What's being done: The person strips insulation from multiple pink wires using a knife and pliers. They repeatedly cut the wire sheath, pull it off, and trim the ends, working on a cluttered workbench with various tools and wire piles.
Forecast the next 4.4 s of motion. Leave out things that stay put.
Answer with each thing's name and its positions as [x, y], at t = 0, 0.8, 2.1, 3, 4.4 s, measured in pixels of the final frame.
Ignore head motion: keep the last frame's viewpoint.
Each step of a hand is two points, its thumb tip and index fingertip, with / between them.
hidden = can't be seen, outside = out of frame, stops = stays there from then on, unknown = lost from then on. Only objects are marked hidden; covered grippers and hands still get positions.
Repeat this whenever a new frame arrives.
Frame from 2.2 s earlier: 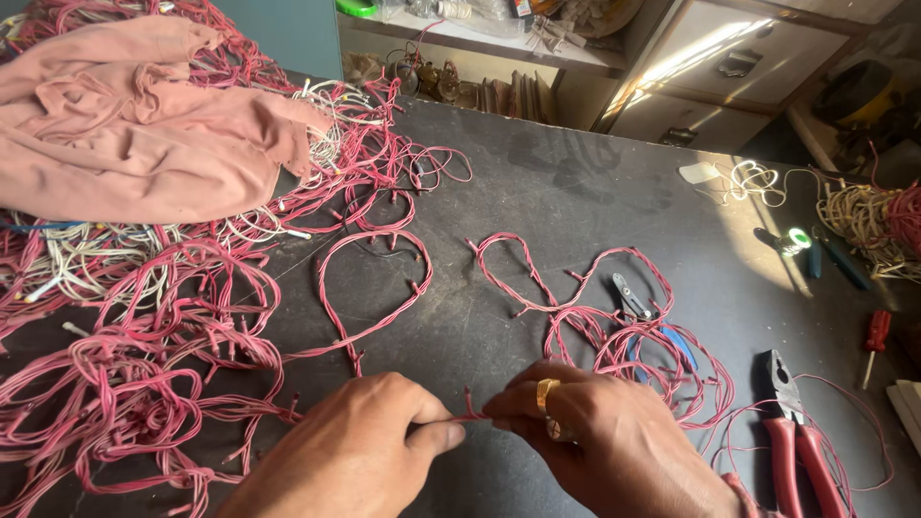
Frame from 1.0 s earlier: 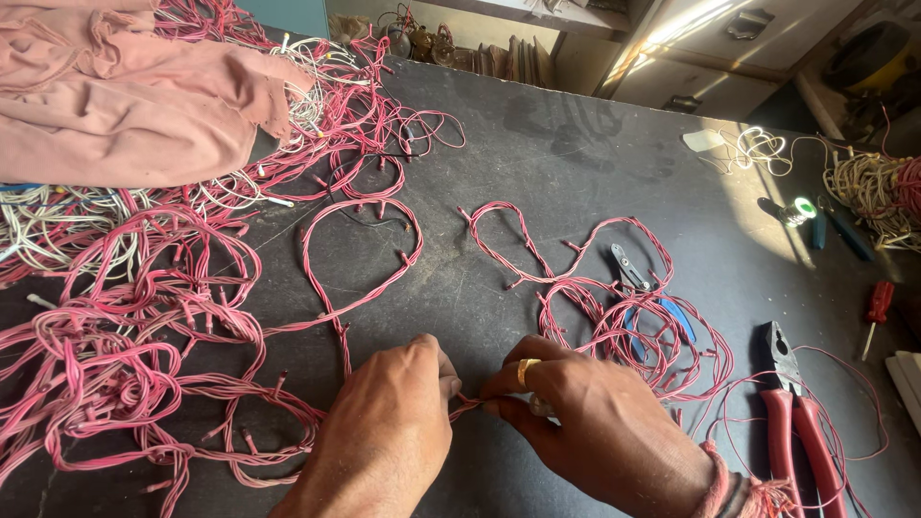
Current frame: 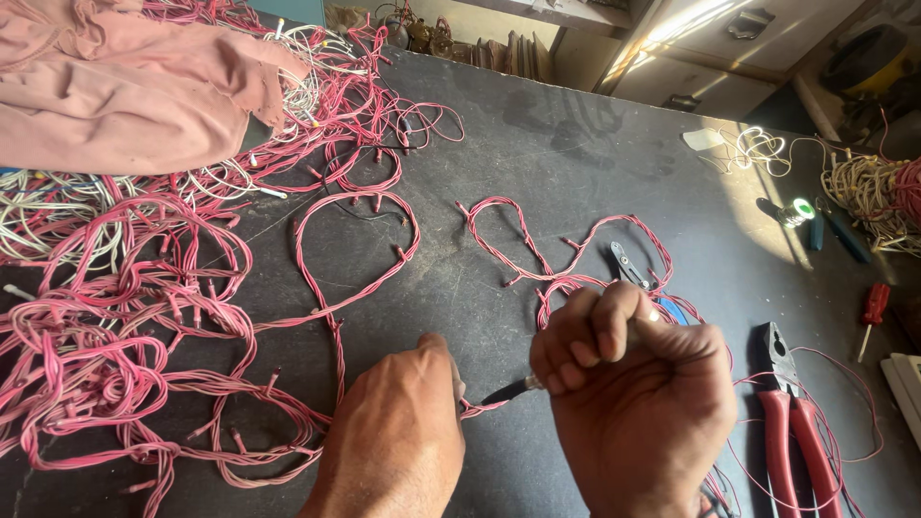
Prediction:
left hand: [431, 390]/[437, 378] [430, 389]/[423, 376] [433, 391]/[427, 378] [449, 389]/[434, 389] [446, 393]/[434, 387]
right hand: [663, 314]/[619, 348] [646, 324]/[604, 353] [644, 314]/[599, 340] [645, 313]/[600, 336] [643, 323]/[595, 344]

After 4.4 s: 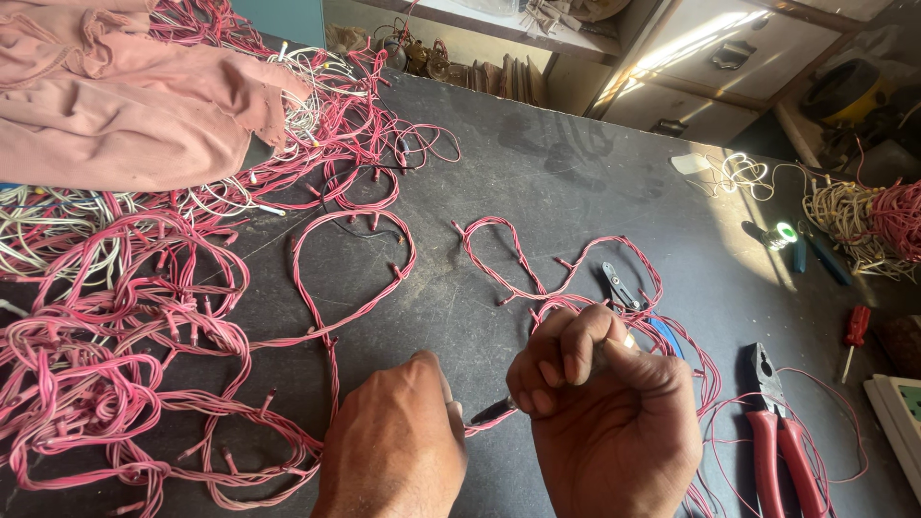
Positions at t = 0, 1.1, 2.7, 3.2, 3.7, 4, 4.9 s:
right hand: [634, 349]/[587, 370] [632, 349]/[587, 372] [633, 349]/[586, 372] [628, 347]/[584, 372] [615, 342]/[565, 360] [612, 350]/[564, 377] [624, 343]/[584, 372]

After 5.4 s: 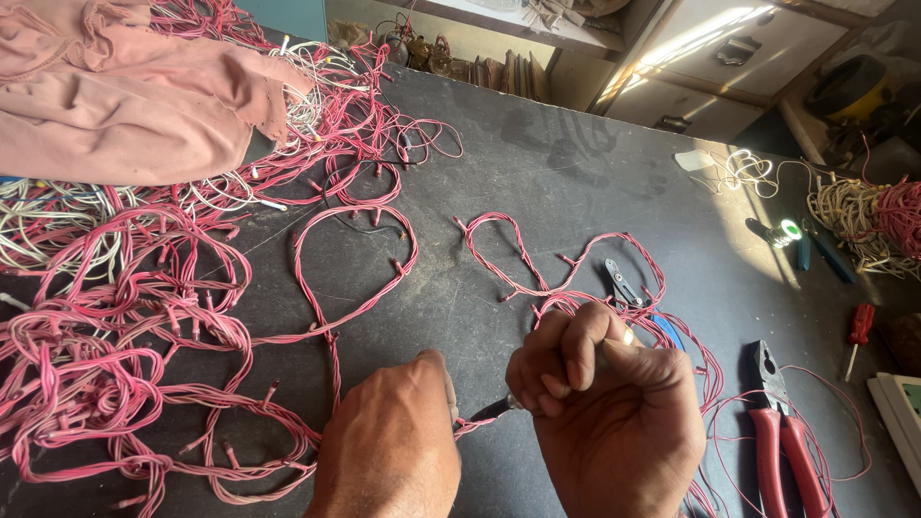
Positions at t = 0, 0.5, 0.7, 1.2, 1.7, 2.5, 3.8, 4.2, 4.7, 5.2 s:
twisted pink wire string: [472, 426] [472, 426] [472, 426] [473, 425] [474, 425] [488, 421] [479, 297] [467, 367] [498, 437] [489, 446]
small knife with dark blade: [511, 401] [512, 402] [512, 403] [509, 404] [524, 384] hidden hidden hidden hidden hidden
left hand: [419, 418]/[425, 409] [420, 415]/[424, 407] [420, 416]/[424, 407] [423, 416]/[425, 405] [422, 419]/[430, 411] [450, 417]/[441, 408] [210, 318]/[195, 291] [233, 310]/[188, 240] [477, 419]/[478, 397] [464, 422]/[447, 420]
right hand: [630, 346]/[589, 377] [634, 346]/[591, 380] [633, 346]/[590, 381] [623, 349]/[577, 384] [630, 320]/[589, 341] [665, 330]/[656, 326] [564, 386]/[557, 348] [537, 392]/[517, 382] [528, 445]/[513, 447] [515, 450]/[508, 442]

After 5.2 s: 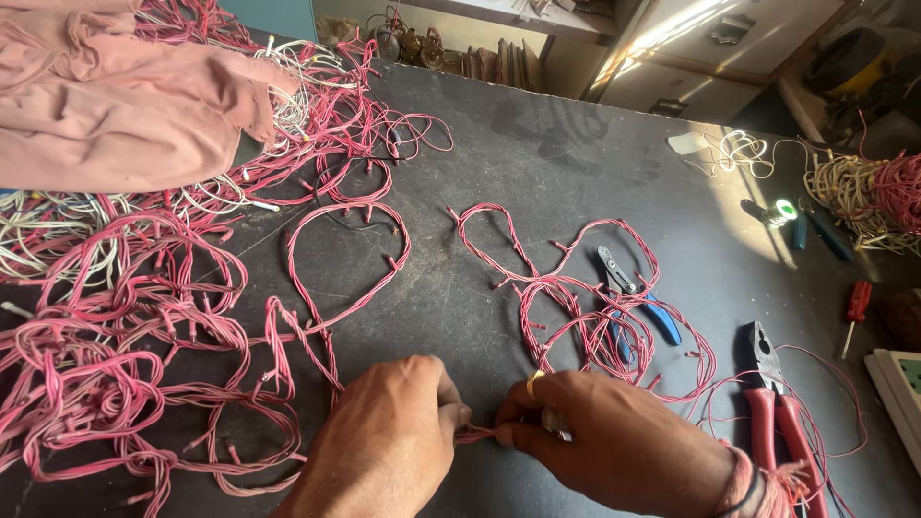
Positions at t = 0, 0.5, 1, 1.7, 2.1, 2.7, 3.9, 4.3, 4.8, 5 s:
small knife with dark blade: hidden [560, 390] [500, 404] [500, 401] [501, 401] [502, 401] [505, 391] stops
left hand: [455, 411]/[438, 409] [439, 406]/[429, 404] [445, 404]/[421, 397] [437, 413]/[426, 409] [439, 412]/[423, 409] [444, 407]/[421, 408] [447, 407]/[422, 405] stops
right hand: [503, 436]/[498, 428] [683, 295]/[629, 326] [614, 333]/[564, 369] [617, 337]/[567, 367] [620, 333]/[570, 369] [620, 334]/[570, 369] [617, 330]/[573, 353] stops

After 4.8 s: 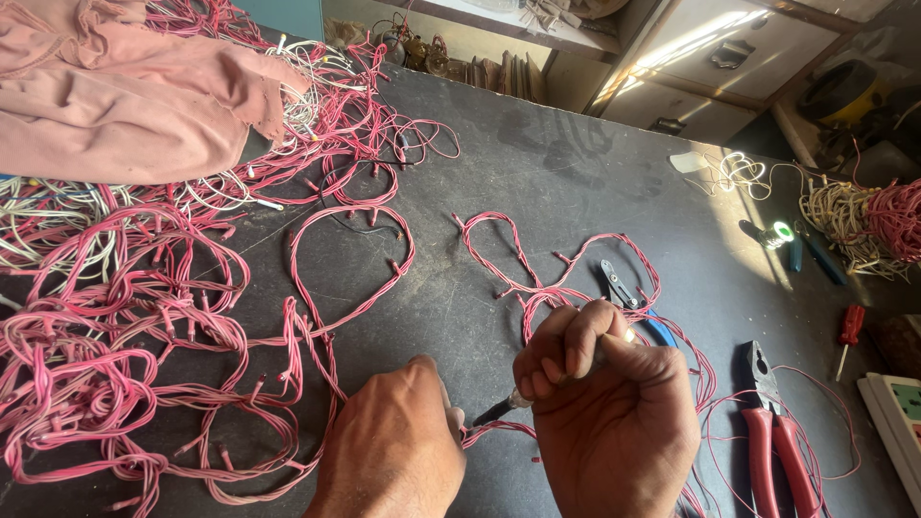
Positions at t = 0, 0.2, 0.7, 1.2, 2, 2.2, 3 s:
small knife with dark blade: [515, 401] [517, 401] [518, 400] [516, 403] [517, 402] [520, 401] [792, 332]
left hand: [447, 422]/[420, 411] [445, 424]/[420, 410] [443, 427]/[418, 411] [445, 426]/[420, 411] [444, 427]/[419, 414] [445, 420]/[430, 403] [433, 432]/[403, 422]
right hand: [627, 342]/[586, 367] [630, 339]/[590, 364] [639, 344]/[597, 372] [633, 344]/[592, 373] [629, 345]/[587, 372] [630, 342]/[593, 371] outside

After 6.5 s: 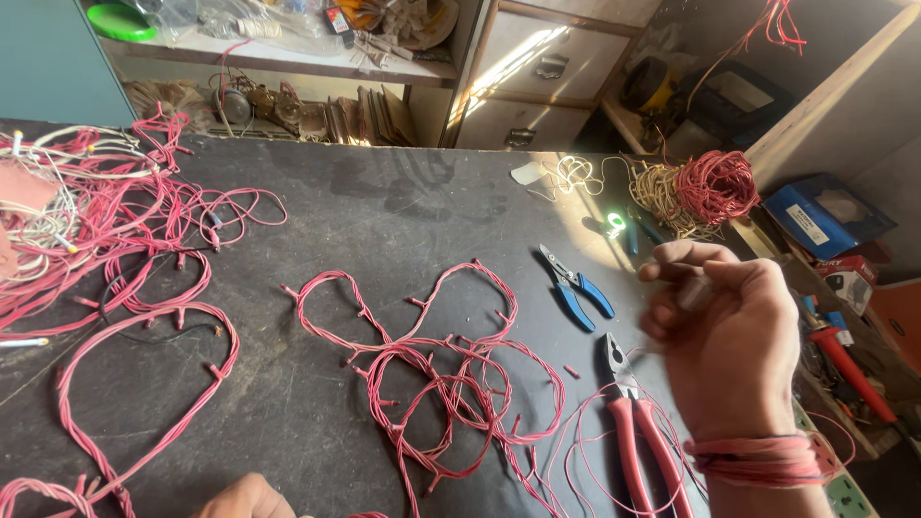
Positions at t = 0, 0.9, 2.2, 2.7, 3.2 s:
twisted pink wire string: [403, 460] [402, 467] outside stops
small knife with dark blade: [688, 295] [556, 351] outside outside outside
left hand: [314, 517]/[282, 514] outside outside outside outside
right hand: [718, 266]/[668, 261] [620, 298]/[610, 301] [376, 452]/[343, 503] [381, 443]/[348, 488] [383, 443]/[352, 486]

